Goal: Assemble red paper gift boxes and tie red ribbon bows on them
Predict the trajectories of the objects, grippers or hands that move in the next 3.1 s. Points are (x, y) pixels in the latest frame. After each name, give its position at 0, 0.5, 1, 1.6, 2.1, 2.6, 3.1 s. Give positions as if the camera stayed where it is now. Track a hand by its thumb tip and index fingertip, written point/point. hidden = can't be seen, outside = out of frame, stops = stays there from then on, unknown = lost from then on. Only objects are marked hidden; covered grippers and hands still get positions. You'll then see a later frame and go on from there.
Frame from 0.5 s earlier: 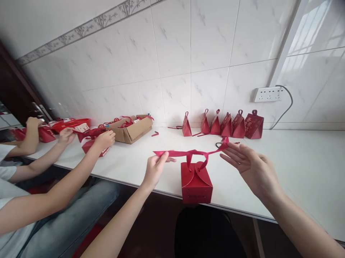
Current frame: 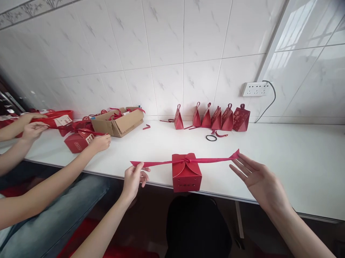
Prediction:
left hand: (146, 162)/(144, 171) (145, 173)/(143, 176) (174, 164)/(177, 174) (169, 169)/(162, 176) (168, 170)/(162, 176) (174, 169)/(168, 175) (169, 171)/(166, 175)
right hand: (252, 160)/(241, 154) (246, 167)/(240, 167) (194, 160)/(199, 169) (201, 163)/(209, 173) (202, 167)/(215, 173) (192, 157)/(193, 166) (186, 160)/(184, 159)

